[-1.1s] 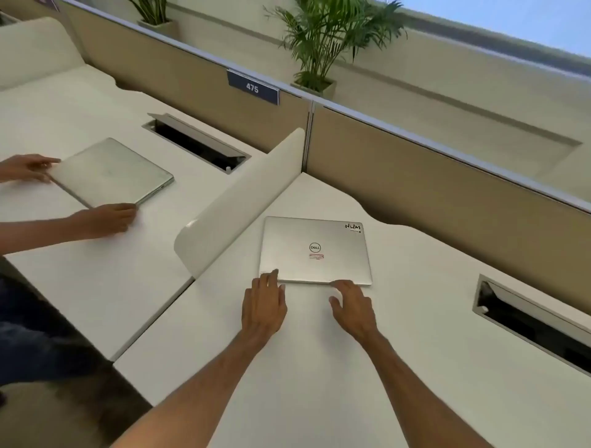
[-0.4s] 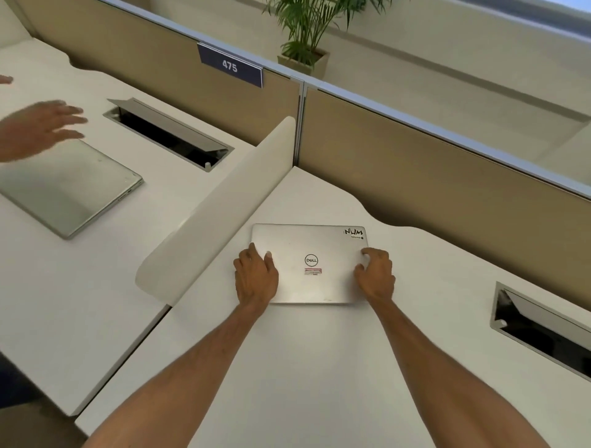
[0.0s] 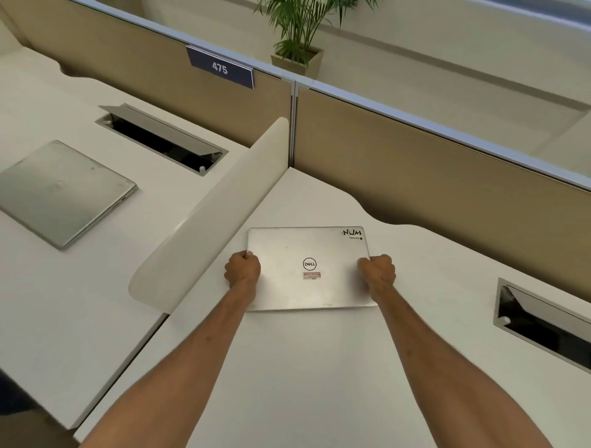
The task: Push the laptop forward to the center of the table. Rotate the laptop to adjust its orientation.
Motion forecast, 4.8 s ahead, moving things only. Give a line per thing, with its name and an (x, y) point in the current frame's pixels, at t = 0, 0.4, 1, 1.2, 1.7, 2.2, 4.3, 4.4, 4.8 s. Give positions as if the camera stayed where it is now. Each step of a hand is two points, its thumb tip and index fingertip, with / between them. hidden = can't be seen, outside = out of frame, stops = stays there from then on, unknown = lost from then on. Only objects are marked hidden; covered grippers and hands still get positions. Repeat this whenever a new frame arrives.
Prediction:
silver Dell laptop with stickers: (309, 267) (316, 281) (388, 367) (433, 419) outside outside outside outside outside
left hand: (247, 256)/(253, 259) (255, 266)/(253, 267) (313, 338)/(303, 330) (353, 384)/(340, 371) outside outside outside outside outside
right hand: (363, 265)/(367, 265) (371, 277)/(371, 283) (454, 355)/(466, 369) (505, 410)/(504, 416) outside outside unknown

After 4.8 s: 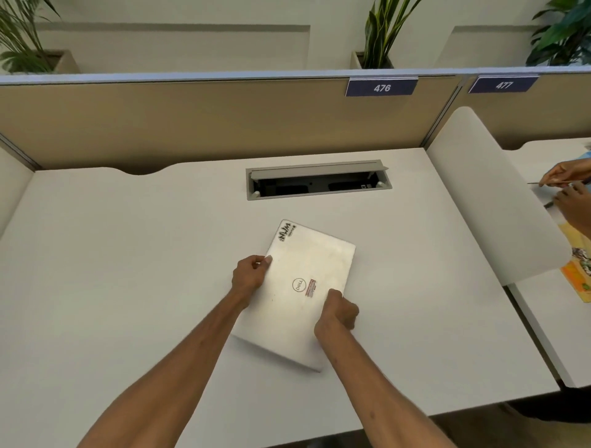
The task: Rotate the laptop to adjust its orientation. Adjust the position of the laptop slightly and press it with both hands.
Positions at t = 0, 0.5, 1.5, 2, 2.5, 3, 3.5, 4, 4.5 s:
silver Dell laptop with stickers: (297, 290) (296, 283) (307, 300) (315, 307) stops
left hand: (270, 256)/(268, 261) (255, 292)/(261, 307) (300, 340)/(303, 346) (308, 349)/(311, 354) (308, 350)/(311, 355) (307, 348)/(313, 358) (296, 322)/(313, 333) (266, 313)/(246, 305) (264, 324)/(252, 306)
right hand: (330, 296)/(328, 302) (320, 257)/(328, 255) (305, 267)/(304, 262) (311, 273)/(310, 266) (309, 274)/(307, 268) (307, 272)/(304, 264) (330, 288)/(327, 266) (370, 304)/(375, 294) (368, 304)/(371, 297)

